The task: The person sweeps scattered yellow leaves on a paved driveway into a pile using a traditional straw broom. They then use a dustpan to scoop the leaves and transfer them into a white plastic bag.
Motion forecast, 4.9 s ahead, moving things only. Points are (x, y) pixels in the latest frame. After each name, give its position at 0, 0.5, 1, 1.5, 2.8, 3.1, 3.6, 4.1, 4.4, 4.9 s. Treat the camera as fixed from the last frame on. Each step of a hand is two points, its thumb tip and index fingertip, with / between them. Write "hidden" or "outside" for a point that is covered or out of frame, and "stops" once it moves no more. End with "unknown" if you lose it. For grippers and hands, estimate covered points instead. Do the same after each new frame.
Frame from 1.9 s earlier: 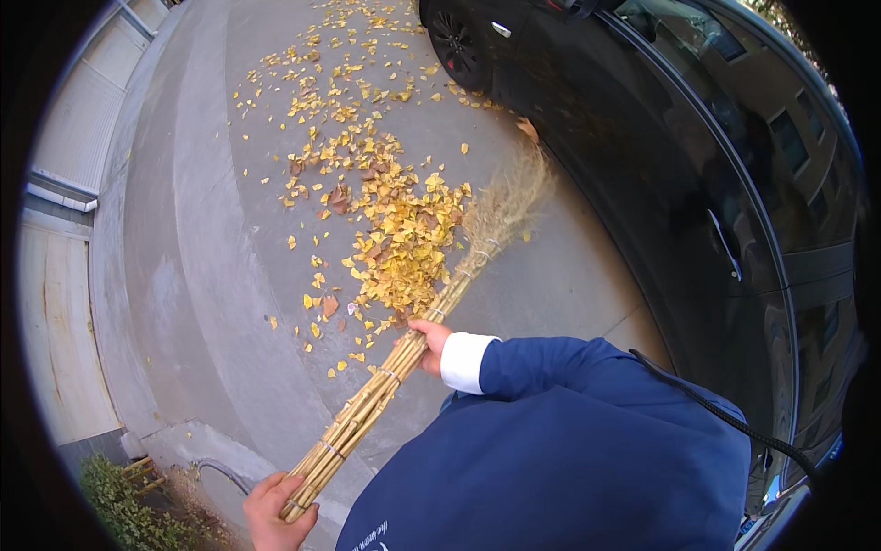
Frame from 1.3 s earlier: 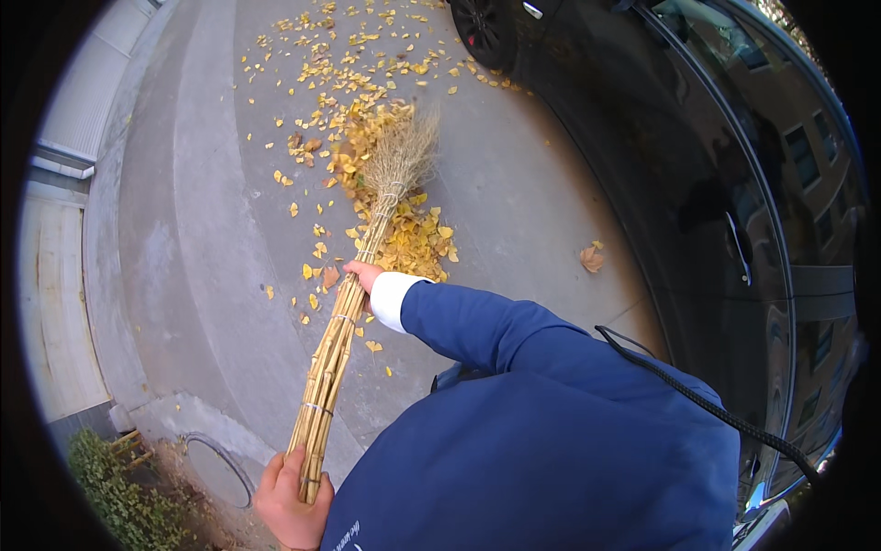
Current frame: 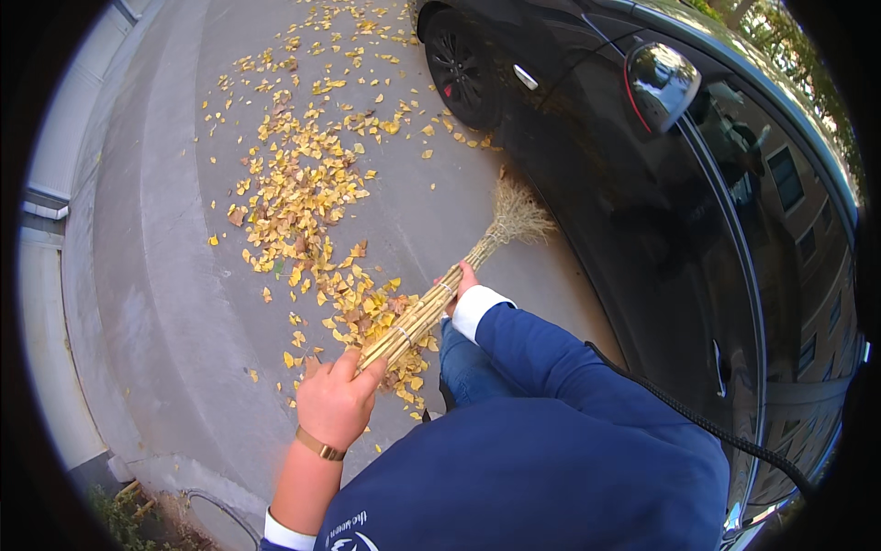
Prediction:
straw broom with bamboo handle: (449, 287) (321, 175) (293, 285) (477, 534) (464, 527) outside (364, 493) (284, 492) (247, 391) (153, 300)
pile of yellow leaves: (314, 227) (297, 117) (317, 128) stops
left hand: (368, 378)/(382, 363) (253, 325)/(247, 290) outside outside outside outside outside outside (279, 548)/(269, 541) (165, 466)/(158, 460)
right hand: (463, 262)/(448, 271) (317, 183)/(311, 197) (303, 294)/(295, 327) (477, 530)/(481, 527) (457, 509)/(463, 509) outside (354, 443)/(360, 440) (296, 488)/(302, 486) (273, 385)/(283, 384) (171, 305)/(178, 306)

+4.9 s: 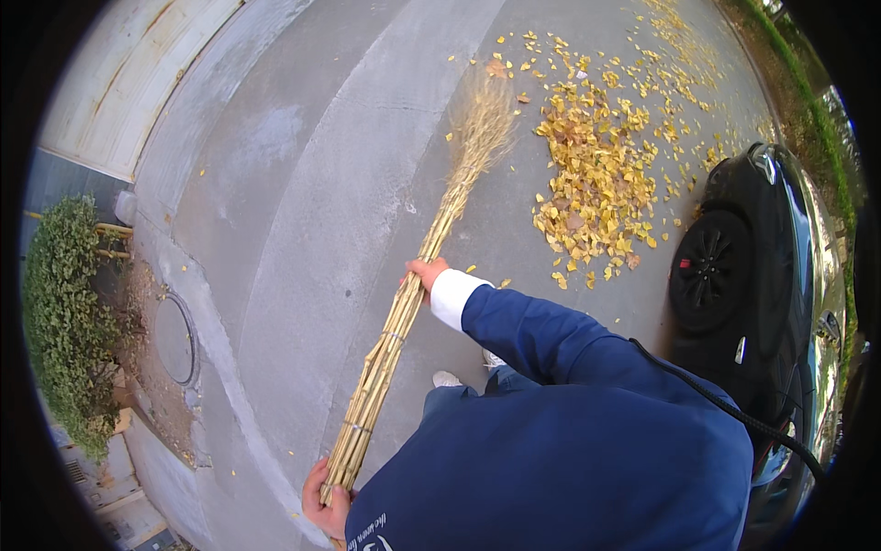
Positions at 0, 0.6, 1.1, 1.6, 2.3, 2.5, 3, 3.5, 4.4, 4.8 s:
straw broom with bamboo handle: (420, 271) (458, 163) (478, 169) (497, 161) (544, 6) outside (549, 53) (602, 91) (588, 21) (529, 13)
pile of yellow leaves: (597, 176) (597, 176) (597, 176) (597, 176) (607, 51) (610, 24) (632, 78) stops
left hand: (337, 485)/(323, 469) (278, 246)/(281, 233) (336, 53)/(349, 53) (482, 27)/(494, 28) outside outside outside (582, 4)/(584, 12) outside outside
right hand: (407, 263)/(410, 267) (459, 172)/(457, 178) (473, 184)/(461, 182) (490, 217)/(490, 204) (537, 12)/(530, 14) outside/(550, 8) (544, 70)/(539, 91) (581, 107)/(578, 115) (573, 40)/(568, 41) (532, 58)/(527, 58)

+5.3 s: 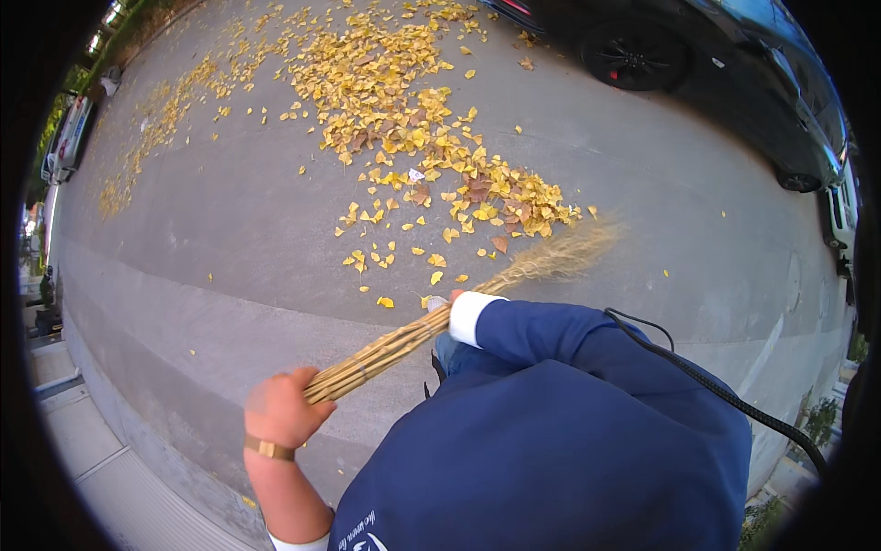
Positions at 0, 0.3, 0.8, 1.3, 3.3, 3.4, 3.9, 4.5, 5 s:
straw broom with bamboo handle: (452, 313) (292, 227) (294, 269) (261, 306) (172, 205) (176, 203) (232, 129) (178, 78) (262, 41)
pile of yellow leaves: (392, 117) (305, 96) (352, 68) (352, 68) (352, 68) (352, 68) (352, 68) (208, 33) (253, 0)
left hand: (332, 405)/(320, 376) (225, 368)/(204, 345) (192, 354)/(194, 337) (164, 307)/(169, 291) (107, 260)/(112, 249) (111, 247)/(117, 236) (156, 130)/(166, 125) (129, 123)/(129, 122) (182, 53)/(192, 52)
right hand: (456, 322)/(455, 315) (301, 211)/(304, 216) (329, 254)/(330, 260) (309, 304)/(303, 307) (193, 204)/(198, 207) (205, 197)/(210, 201) (274, 142)/(273, 146) (181, 91)/(192, 91) (281, 55)/(285, 63)

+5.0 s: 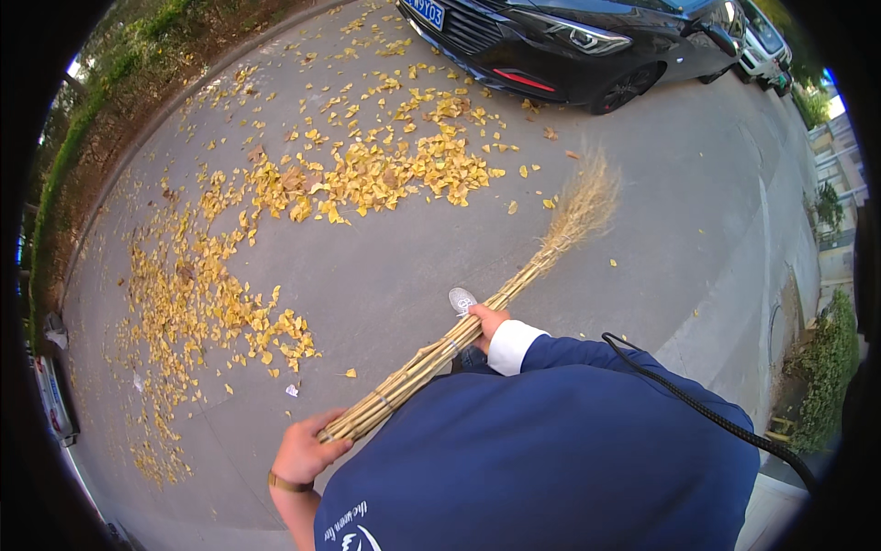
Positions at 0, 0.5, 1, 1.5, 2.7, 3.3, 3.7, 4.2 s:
straw broom with bamboo handle: (479, 320) (437, 269) (248, 284) (392, 206) (254, 146) (322, 66) (388, 59) (291, 65)
pile of yellow leaves: (282, 220) (282, 220) (176, 215) (177, 163) (203, 87) (181, 290) stops
left hand: (354, 443)/(349, 417) (355, 360)/(349, 351) (284, 436)/(266, 431) (225, 298)/(230, 271) (276, 190)/(255, 190) (210, 78)/(222, 63) (319, 41)/(328, 36) (266, 75)/(254, 75)
right hand: (470, 306)/(471, 309) (430, 277)/(431, 286) (245, 305)/(262, 295) (390, 220)/(388, 226) (245, 175)/(257, 176) (345, 95)/(332, 102) (414, 83)/(407, 90) (286, 87)/(300, 86)

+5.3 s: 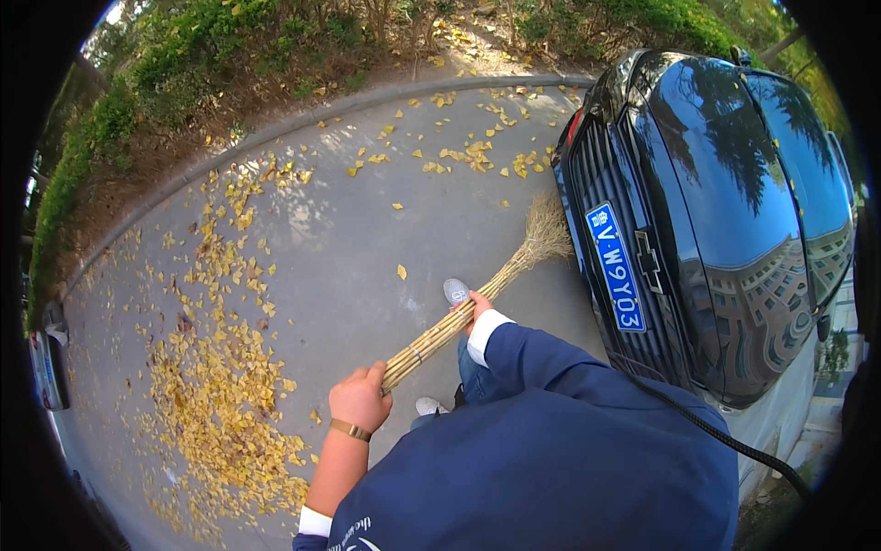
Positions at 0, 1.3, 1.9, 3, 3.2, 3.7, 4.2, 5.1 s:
straw broom with bamboo handle: (471, 307) (494, 57) (510, 62) (350, 201) (411, 161) (468, 95) (285, 198) (288, 329)
left hand: (384, 391)/(380, 368) (417, 83)/(422, 67) (456, 52)/(460, 44) (337, 407)/(298, 392) (314, 295)/(296, 282) (418, 114)/(418, 97) (446, 243)/(404, 254) (399, 437)/(368, 450)
right hand: (467, 293)/(461, 299) (487, 70)/(484, 74) (500, 83)/(499, 90) (323, 254)/(338, 264) (379, 189)/(384, 204) (461, 117)/(462, 127) (292, 236)/(303, 235) (306, 351)/(316, 355)

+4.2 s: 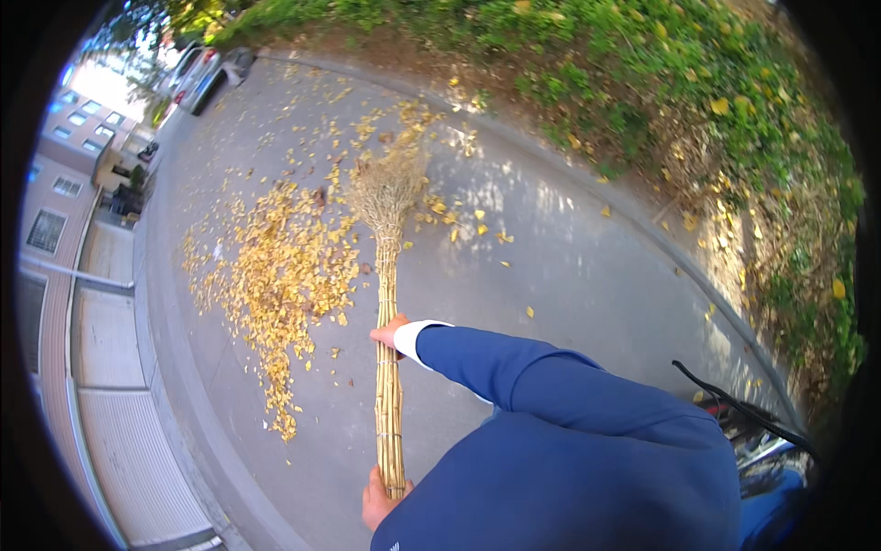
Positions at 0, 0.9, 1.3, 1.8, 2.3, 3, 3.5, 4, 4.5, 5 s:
straw broom with bamboo handle: (387, 317) (322, 378) (338, 354) (382, 333) (269, 230) (297, 220) (270, 153) (268, 197) (248, 286) (224, 250)
pile of yellow leaves: (278, 269) (278, 269) (278, 269) (278, 269) (220, 240) (290, 257) (290, 257) (290, 257) (290, 257) (184, 251)
left hand: (401, 489)/(373, 473) (295, 498)/(282, 485) (316, 492)/(305, 479) (261, 373)/(263, 366) (240, 315)/(232, 307) (220, 242)/(223, 232) (238, 197)/(233, 194) (205, 269)/(204, 261) (173, 318)/(175, 308) (192, 332)/(185, 320)
right hand: (375, 336)/(390, 332) (336, 374)/(340, 379) (346, 356)/(351, 362) (417, 321)/(416, 328) (284, 241)/(289, 246) (337, 223)/(333, 231) (284, 161)/(288, 166) (288, 209)/(288, 215) (275, 294)/(274, 302) (243, 252)/(246, 255)

